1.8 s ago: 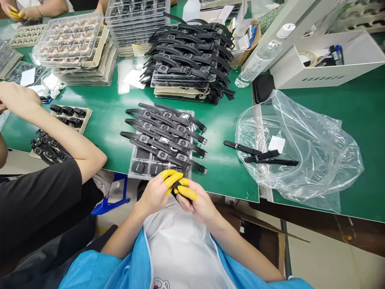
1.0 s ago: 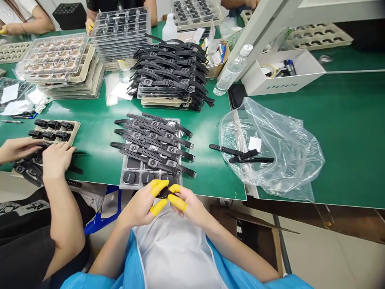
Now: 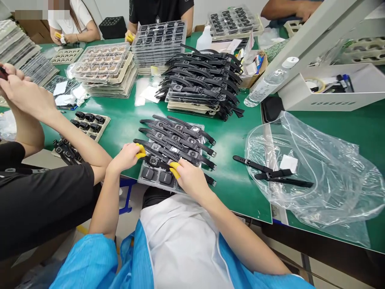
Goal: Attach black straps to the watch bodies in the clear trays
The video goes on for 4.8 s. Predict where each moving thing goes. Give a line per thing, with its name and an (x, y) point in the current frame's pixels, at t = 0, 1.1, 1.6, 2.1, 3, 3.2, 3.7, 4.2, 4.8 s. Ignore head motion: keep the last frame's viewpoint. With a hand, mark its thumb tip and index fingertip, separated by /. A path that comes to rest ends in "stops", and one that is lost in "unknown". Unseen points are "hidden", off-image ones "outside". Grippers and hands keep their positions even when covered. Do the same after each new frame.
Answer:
black watch body: hidden hidden (181, 181) (189, 191) (186, 189) (182, 189) (141, 171) (182, 195) (185, 194)
black watch strap: (251, 164) (253, 163) (276, 167) (198, 206) (200, 206) (197, 206) (165, 191) (177, 208) hidden
left hand: (136, 154)/(142, 156) (184, 186)/(185, 189) (182, 185)/(186, 182) (179, 191)/(197, 184) (182, 195)/(192, 187) (184, 194)/(190, 184) (148, 170)/(149, 167) (178, 198)/(192, 188) (182, 201)/(192, 189)
right hand: (175, 169)/(173, 170) (265, 169)/(267, 166) (280, 161)/(284, 159) (189, 194)/(186, 201) (190, 188)/(188, 196) (190, 189)/(185, 194) (186, 200)/(185, 204) (184, 198)/(182, 204) (189, 194)/(186, 199)

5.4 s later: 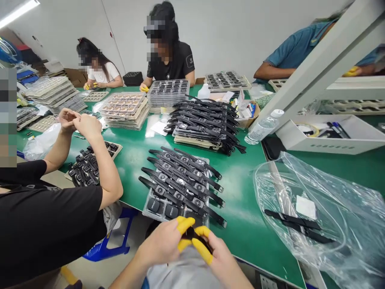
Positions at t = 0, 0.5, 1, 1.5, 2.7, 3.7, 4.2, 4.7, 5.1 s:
black watch body: (190, 233) (189, 218) (196, 218) stops
black watch body: (171, 211) hidden hidden hidden (195, 240) (194, 240) (190, 235) (149, 204) (191, 239)
black watch strap: hidden (289, 216) (289, 216) (288, 216) (205, 268) (209, 266) (212, 264) (176, 229) hidden
left hand: (188, 241)/(195, 223) (170, 207)/(171, 213) (178, 201)/(184, 204) (174, 212)/(168, 213) (187, 242)/(202, 236) (190, 246)/(201, 240) (191, 244)/(198, 227) (156, 204)/(156, 200) (182, 238)/(202, 227)
right hand: (190, 242)/(191, 240) (217, 238)/(209, 238) (222, 238)/(215, 237) (305, 221)/(315, 220) (196, 244)/(194, 258) (200, 238)/(195, 253) (201, 240)/(192, 243) (195, 249)/(196, 253) (193, 243)/(190, 248)

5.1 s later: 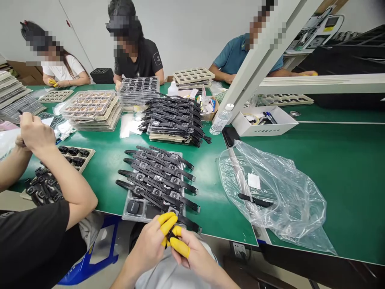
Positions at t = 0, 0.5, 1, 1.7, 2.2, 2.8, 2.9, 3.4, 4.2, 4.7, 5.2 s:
black watch body: (170, 234) (170, 236) (171, 235) (172, 242) (171, 243) (155, 227) (155, 224) (156, 211) (156, 207) stops
black watch body: (134, 207) (134, 207) (134, 207) (134, 207) (134, 207) (134, 207) hidden hidden hidden (156, 213) (165, 222)
black watch strap: (255, 200) (255, 200) (255, 200) (255, 200) (255, 200) (255, 200) (255, 200) (255, 200) (256, 195) (167, 232) (181, 253)
left hand: (162, 235)/(178, 220) (162, 236)/(177, 225) (168, 242)/(178, 227) (170, 247)/(176, 238) (171, 247)/(178, 236) (145, 227)/(151, 219) (137, 221)/(145, 219) (143, 200)/(144, 200) (133, 207)/(129, 210) (163, 215)/(162, 211) (162, 225)/(172, 212)
right hand: (169, 237)/(169, 242) (173, 235)/(169, 241) (174, 233)/(171, 238) (174, 235)/(174, 243) (170, 236)/(172, 246) (174, 245)/(173, 245) (175, 238)/(172, 235) (175, 222)/(179, 225) (259, 200)/(257, 199) (181, 256)/(180, 247) (169, 232)/(165, 231)

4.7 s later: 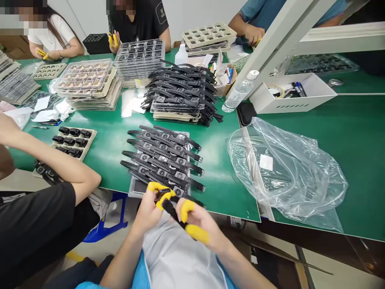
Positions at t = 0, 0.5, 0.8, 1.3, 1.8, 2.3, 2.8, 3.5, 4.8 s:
black watch body: (160, 193) (169, 202) (171, 206) (170, 202) (173, 203) (163, 204) (126, 184) (174, 208) (174, 213)
black watch strap: (172, 211) (185, 230) (186, 232) (187, 227) (189, 228) (191, 227) (151, 199) hidden hidden
left hand: (167, 195)/(166, 191) (166, 203)/(176, 192) (167, 207)/(180, 197) (168, 206)/(179, 196) (170, 211)/(179, 195) (162, 203)/(164, 198) (134, 182)/(130, 183) (163, 206)/(177, 199) (170, 216)/(178, 206)
right hand: (186, 234)/(184, 224) (174, 211)/(170, 209) (174, 214)/(171, 215) (177, 209)/(175, 211) (178, 205)/(176, 211) (174, 207)/(171, 207) (175, 217)/(179, 214) (173, 212)/(175, 212) (172, 211)/(173, 214)

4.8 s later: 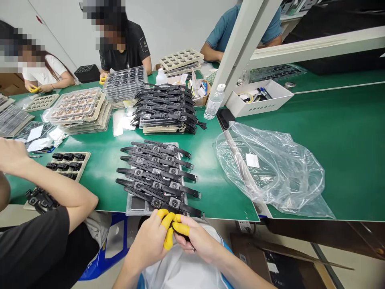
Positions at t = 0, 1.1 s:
black watch body: (171, 226) (137, 206)
left hand: (169, 230)/(176, 218) (123, 200)/(127, 203)
right hand: (170, 224)/(172, 227) (160, 218)/(158, 220)

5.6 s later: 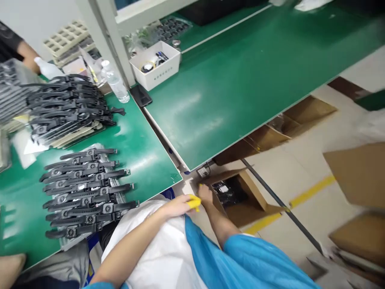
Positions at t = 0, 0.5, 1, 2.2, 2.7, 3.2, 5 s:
open cardboard box: (238, 201) hidden hidden (221, 213) stops
plastic bag full of black straps: (229, 193) (229, 193) hidden hidden hidden hidden (252, 136)
left hand: (200, 202)/(201, 204) (182, 206)/(179, 202) (182, 205)/(180, 201) (208, 225)/(203, 241) (214, 245)/(206, 242) (207, 232)/(202, 232) (204, 205)/(211, 199)

